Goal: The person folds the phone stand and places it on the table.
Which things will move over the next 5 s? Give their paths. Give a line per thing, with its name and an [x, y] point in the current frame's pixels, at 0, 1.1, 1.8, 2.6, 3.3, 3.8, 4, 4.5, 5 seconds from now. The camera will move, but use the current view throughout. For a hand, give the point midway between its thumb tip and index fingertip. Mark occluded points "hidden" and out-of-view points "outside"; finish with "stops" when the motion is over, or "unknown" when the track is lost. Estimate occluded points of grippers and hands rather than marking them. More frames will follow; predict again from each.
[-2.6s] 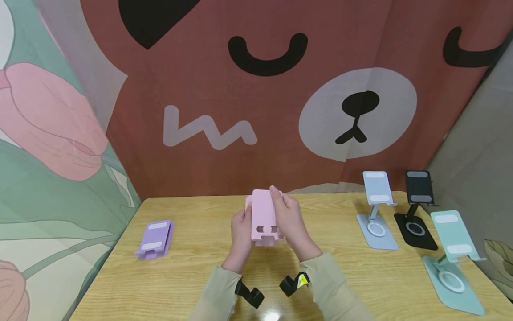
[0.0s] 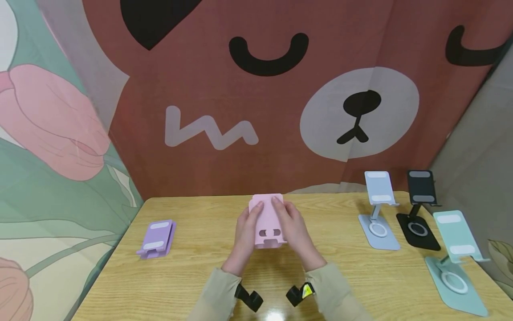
pink folding phone stand: [269, 221] [269, 224] [269, 225] [270, 226] [270, 226] [268, 225] [265, 224] [253, 222] [235, 221]
left hand: [265, 205] [265, 208] [267, 210] [267, 211] [268, 210] [265, 210] [262, 209] [250, 207] [231, 208]
right hand: [277, 203] [277, 206] [277, 207] [277, 208] [278, 209] [279, 207] [283, 205] [300, 198] [324, 189]

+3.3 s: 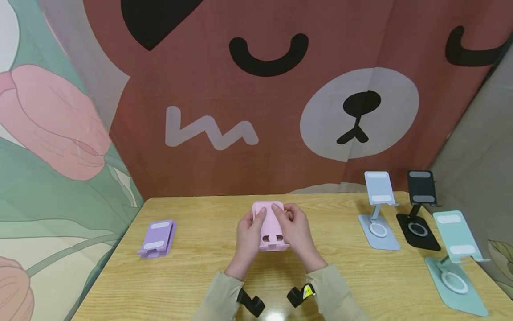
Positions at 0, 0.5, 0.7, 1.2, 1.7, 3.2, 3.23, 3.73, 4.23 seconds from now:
pink folding phone stand: [270, 226] [269, 225] [266, 224] [254, 221] [237, 221] [199, 235] stops
left hand: [268, 210] [265, 210] [262, 209] [250, 207] [231, 208] [191, 220] [192, 220] [190, 223] [191, 228]
right hand: [278, 209] [279, 207] [283, 205] [300, 198] [324, 189] [384, 174] [385, 175] [388, 179] [390, 181]

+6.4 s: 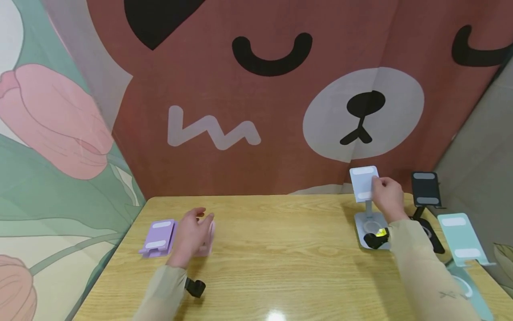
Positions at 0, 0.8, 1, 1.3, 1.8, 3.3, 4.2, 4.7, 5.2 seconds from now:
light blue folding phone stand: [368, 206] [343, 201] [338, 201] [327, 203] [309, 207] [278, 216] [277, 215] [273, 217] [272, 217]
left hand: [210, 212] [233, 215] [237, 216] [242, 218] [252, 221] [270, 230] [267, 224] [264, 225] [263, 224]
right hand: [380, 179] [354, 172] [349, 171] [338, 174] [320, 179] [293, 188] [293, 173] [286, 180] [287, 182]

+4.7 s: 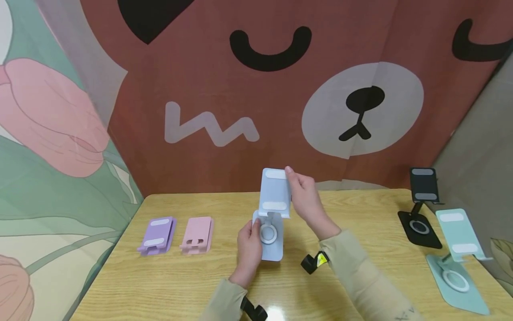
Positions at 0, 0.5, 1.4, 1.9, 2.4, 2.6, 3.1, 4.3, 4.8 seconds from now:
light blue folding phone stand: [272, 214] [271, 214] [271, 215] [270, 218] [268, 221] [267, 222] stops
left hand: [263, 222] [261, 221] [261, 220] [259, 220] [258, 219] [258, 219] [257, 219] [258, 214] [254, 210]
right hand: [285, 178] [286, 179] [287, 182] [286, 188] [283, 195] [281, 198] [278, 205] stops

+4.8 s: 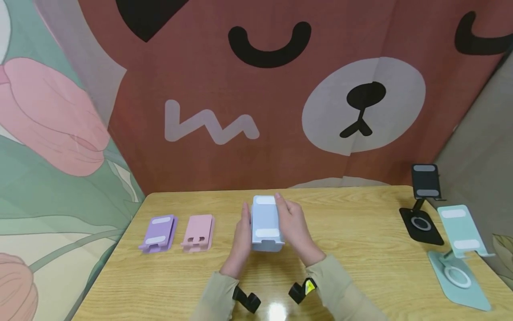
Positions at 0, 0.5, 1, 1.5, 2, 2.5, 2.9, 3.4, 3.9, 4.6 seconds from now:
left hand: [254, 208] [264, 211] stops

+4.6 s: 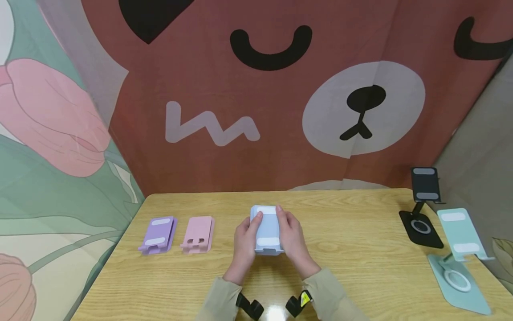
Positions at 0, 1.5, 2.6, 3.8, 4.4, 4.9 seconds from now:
light blue folding phone stand: [268, 230] [268, 232] [264, 230] [247, 232] stops
left hand: [263, 216] [264, 217] [259, 215] [241, 220] [240, 221] [237, 225]
right hand: [278, 212] [279, 216] [285, 211] [339, 193] [370, 184] [402, 180]

